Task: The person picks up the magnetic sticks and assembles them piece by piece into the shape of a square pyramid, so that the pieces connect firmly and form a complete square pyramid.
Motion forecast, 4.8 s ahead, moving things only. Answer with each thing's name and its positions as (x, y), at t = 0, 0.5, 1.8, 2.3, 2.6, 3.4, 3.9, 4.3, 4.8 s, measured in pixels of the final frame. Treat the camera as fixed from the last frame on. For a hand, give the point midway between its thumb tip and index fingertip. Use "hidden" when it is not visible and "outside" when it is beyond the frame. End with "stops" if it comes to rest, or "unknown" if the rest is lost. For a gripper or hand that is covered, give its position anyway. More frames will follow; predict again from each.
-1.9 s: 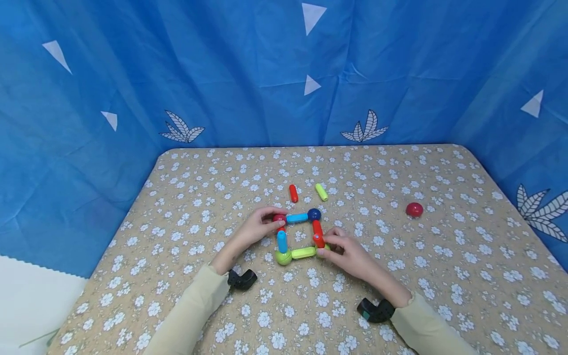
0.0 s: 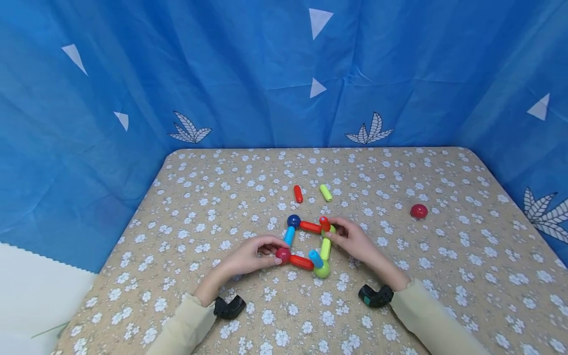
red magnetic stick: (298, 194) (298, 194) (298, 194) (298, 192) (297, 192) (286, 223) (294, 246) stops
left hand: (284, 256) (290, 259) (297, 185) (301, 191) (299, 193) (288, 222) (297, 248) (296, 252) (296, 253)

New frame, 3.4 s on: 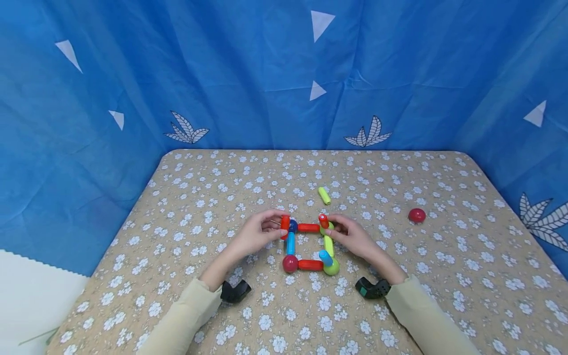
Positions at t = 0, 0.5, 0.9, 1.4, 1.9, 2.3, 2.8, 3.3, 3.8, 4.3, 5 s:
red magnetic stick: (285, 226) (293, 250) (293, 253) (292, 252) (293, 252) (293, 252) (293, 253) (293, 253) (293, 251) (312, 254) (332, 247)
left hand: (287, 225) (296, 251) (295, 256) (294, 256) (294, 255) (294, 256) (274, 230) (297, 216) (294, 226) (285, 237) (291, 252)

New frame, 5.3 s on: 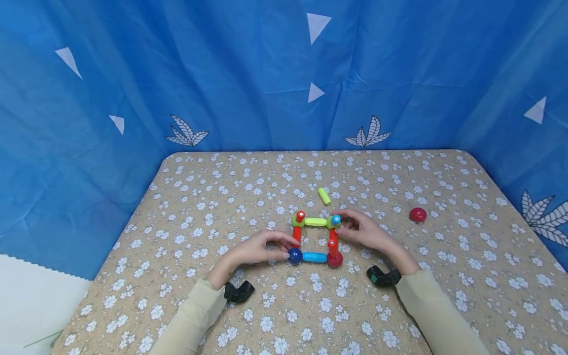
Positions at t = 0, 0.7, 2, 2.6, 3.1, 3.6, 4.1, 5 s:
lime green magnetic stick: (324, 196) (324, 196) (312, 199) (278, 199) (269, 206) (287, 230) (295, 236) (296, 240)
left hand: (293, 253) (285, 207) (314, 202) (280, 200) (271, 208) (290, 234) (299, 239) (302, 244)

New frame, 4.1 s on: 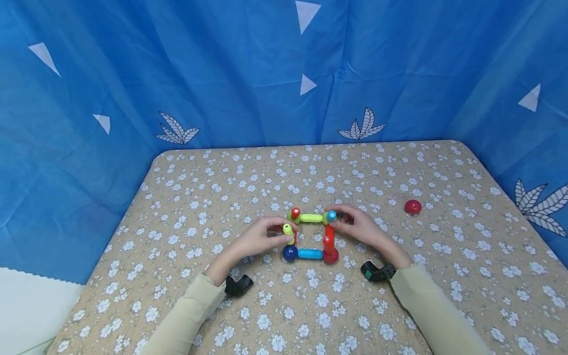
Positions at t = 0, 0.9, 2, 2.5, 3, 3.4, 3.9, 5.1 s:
left hand: (294, 237) (297, 241) (300, 248) (301, 247) (301, 244) (301, 245) (301, 246) (295, 236)
right hand: (329, 217) (328, 218) (324, 221) (323, 222) (319, 222) (318, 224) (319, 224) (323, 222)

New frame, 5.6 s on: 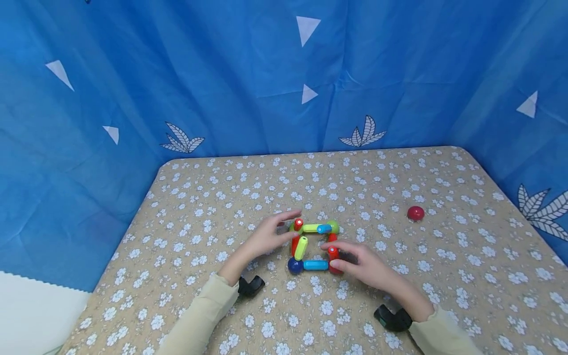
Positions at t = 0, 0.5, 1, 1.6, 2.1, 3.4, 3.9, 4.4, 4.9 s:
red magnetic ball: (415, 213) (415, 213) (415, 213) (415, 213) (415, 213) (415, 213) (413, 211) (398, 212) (391, 212)
left hand: (298, 224) (306, 229) (301, 226) (303, 248) stops
right hand: (325, 254) (320, 258) (327, 253) (325, 252) (325, 251) (366, 217) (404, 200) (390, 207) (382, 207)

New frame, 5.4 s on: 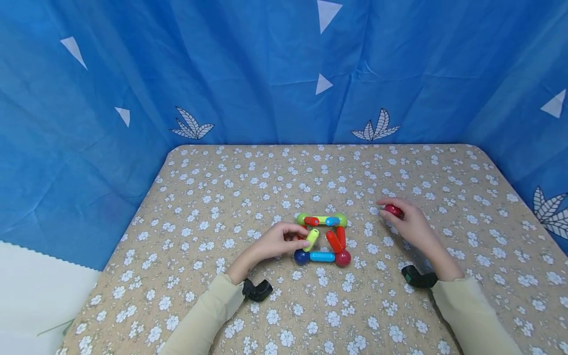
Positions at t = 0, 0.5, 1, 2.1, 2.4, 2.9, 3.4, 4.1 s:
red magnetic ball: (394, 211) (383, 212) (370, 215) (350, 216) (343, 218) (328, 217) (321, 223) (324, 225)
right hand: (382, 208) (374, 211) (362, 214) (343, 217) (336, 220) (320, 219) (314, 225) (333, 221)

